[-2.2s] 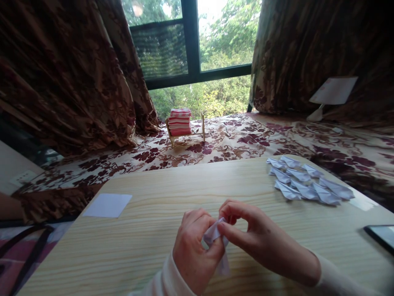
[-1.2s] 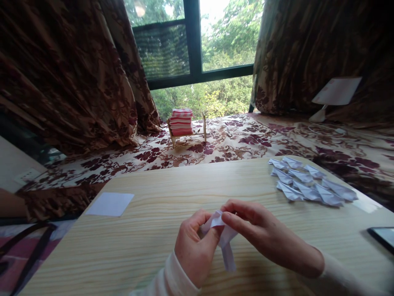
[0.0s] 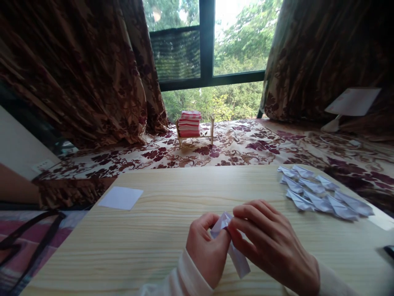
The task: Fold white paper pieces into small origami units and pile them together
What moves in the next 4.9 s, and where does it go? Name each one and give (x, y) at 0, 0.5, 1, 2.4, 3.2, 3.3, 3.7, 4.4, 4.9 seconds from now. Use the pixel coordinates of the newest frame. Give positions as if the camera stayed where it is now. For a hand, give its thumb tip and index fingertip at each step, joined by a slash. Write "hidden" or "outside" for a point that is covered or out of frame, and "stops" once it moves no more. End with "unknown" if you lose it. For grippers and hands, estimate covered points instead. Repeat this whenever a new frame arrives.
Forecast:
white origami paper piece: (230, 240) (231, 238) (228, 236) (235, 239) (233, 234) (232, 233) (232, 231) stops
left hand: (229, 228)/(231, 235) (232, 225)/(230, 237) (227, 225)/(228, 233) (232, 224)/(236, 240) (234, 222)/(237, 230) (232, 221)/(236, 229) (233, 222)/(237, 229) (226, 225)/(236, 229) (222, 221)/(234, 225)
right hand: (234, 228)/(231, 232) (236, 222)/(226, 218) (238, 221)/(234, 223) (229, 221)/(231, 231) (231, 222)/(228, 225) (231, 222)/(228, 226) (234, 220)/(234, 227) (233, 219)/(231, 227) (231, 218)/(230, 221)

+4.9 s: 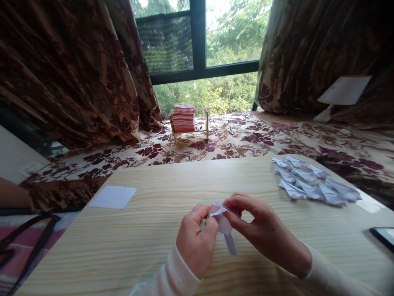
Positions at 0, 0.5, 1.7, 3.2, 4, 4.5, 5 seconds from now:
white origami paper piece: (223, 224) (225, 223) (229, 231) (221, 209) (232, 237) (235, 234) (236, 233)
left hand: (215, 216)/(227, 218) (222, 219)/(232, 217) (230, 216)/(236, 216) (222, 211)/(213, 214) (221, 246)/(233, 241) (245, 273)/(238, 238) (247, 274)/(237, 239)
right hand: (224, 212)/(223, 215) (228, 212)/(221, 215) (225, 209)/(230, 220) (231, 205)/(225, 194) (229, 221)/(226, 221) (243, 217)/(231, 213) (247, 226)/(235, 232)

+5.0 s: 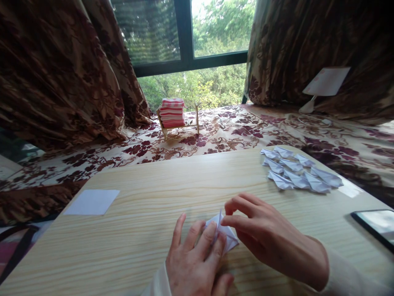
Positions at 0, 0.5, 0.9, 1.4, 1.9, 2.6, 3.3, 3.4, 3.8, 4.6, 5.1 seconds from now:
right hand: (234, 224)/(222, 232) (233, 223)/(222, 231) (234, 223)/(222, 230) (232, 225)/(223, 233) (228, 227)/(218, 229) (224, 227)/(219, 227) (235, 233)/(230, 240) (239, 233)/(230, 241) (241, 233)/(231, 238) (246, 224)/(230, 225) (235, 229)/(230, 231)

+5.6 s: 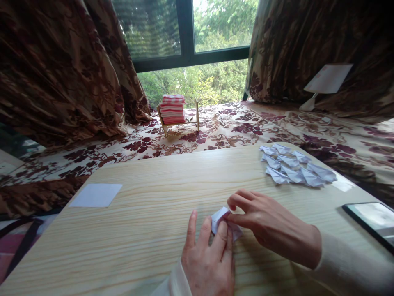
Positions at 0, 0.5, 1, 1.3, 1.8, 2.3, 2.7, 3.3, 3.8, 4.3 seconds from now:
white origami paper piece: (225, 223) (225, 225) (220, 224) (222, 224) (219, 223) (220, 222) (221, 222) (229, 230) (225, 228) (228, 230)
left hand: (234, 246)/(235, 231) (234, 247)/(232, 232) (231, 245)/(232, 231) (231, 247)/(231, 231) (233, 248)/(231, 231) (232, 245)/(233, 229) (235, 249)/(231, 231) (221, 229)/(228, 217) (211, 216)/(225, 213) (215, 218)/(222, 220)
right hand: (235, 220)/(228, 227) (247, 213)/(229, 221) (222, 209)/(224, 217) (225, 214)/(220, 216) (227, 220)/(226, 225) (226, 221)/(224, 225) (229, 225)/(227, 229) (236, 230)/(231, 231) (238, 229)/(231, 229) (237, 230)/(228, 227)

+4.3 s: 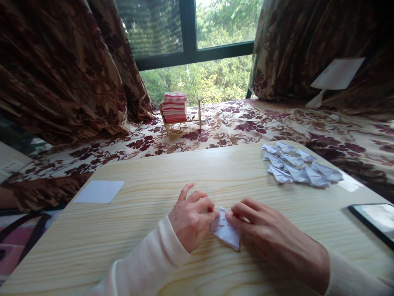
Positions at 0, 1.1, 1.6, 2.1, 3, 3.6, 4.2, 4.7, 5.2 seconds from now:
white origami paper piece: (227, 229) (229, 230) (232, 230) (228, 229) (210, 187) (207, 190) (198, 185) (206, 190) (211, 190)
left hand: (214, 216)/(221, 218) (221, 237)/(229, 223) (217, 223)/(223, 232) (217, 213)/(219, 211) (206, 196)/(207, 210) (205, 200)/(202, 219) (200, 194)/(199, 208) (208, 202)/(208, 222) (210, 201)/(210, 215)
right hand: (235, 228)/(227, 225) (230, 225)/(224, 220) (250, 210)/(238, 211) (232, 215)/(233, 216) (231, 183)/(224, 180) (224, 203)/(216, 206) (224, 194)/(221, 193) (216, 196)/(223, 214) (216, 196)/(217, 211)

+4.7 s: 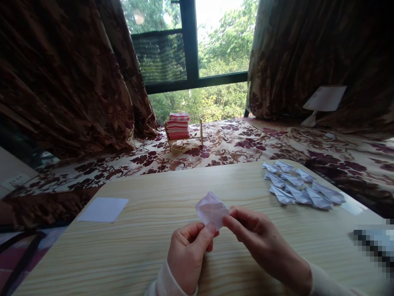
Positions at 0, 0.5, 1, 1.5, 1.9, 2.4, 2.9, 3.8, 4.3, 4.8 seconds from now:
white origami paper piece: (212, 211) (217, 211) (218, 217) (222, 235) (221, 236) (222, 240) (213, 239) (212, 244) (214, 247) (216, 250)
left hand: (214, 224)/(215, 245) (216, 223)/(217, 238) (217, 225)/(215, 255) (213, 219)/(215, 227) (212, 221)/(215, 231) (216, 222)/(218, 228) (208, 218)/(210, 226) (209, 219)/(210, 228) (213, 221)/(215, 230) (219, 225)/(220, 236)
right hand: (222, 218)/(229, 237) (222, 218)/(223, 234) (231, 204)/(239, 233) (221, 220)/(224, 239) (220, 215)/(228, 238) (219, 224)/(224, 241) (226, 237)/(216, 223) (229, 237)/(217, 224) (222, 237)/(213, 240) (222, 234)/(218, 240)

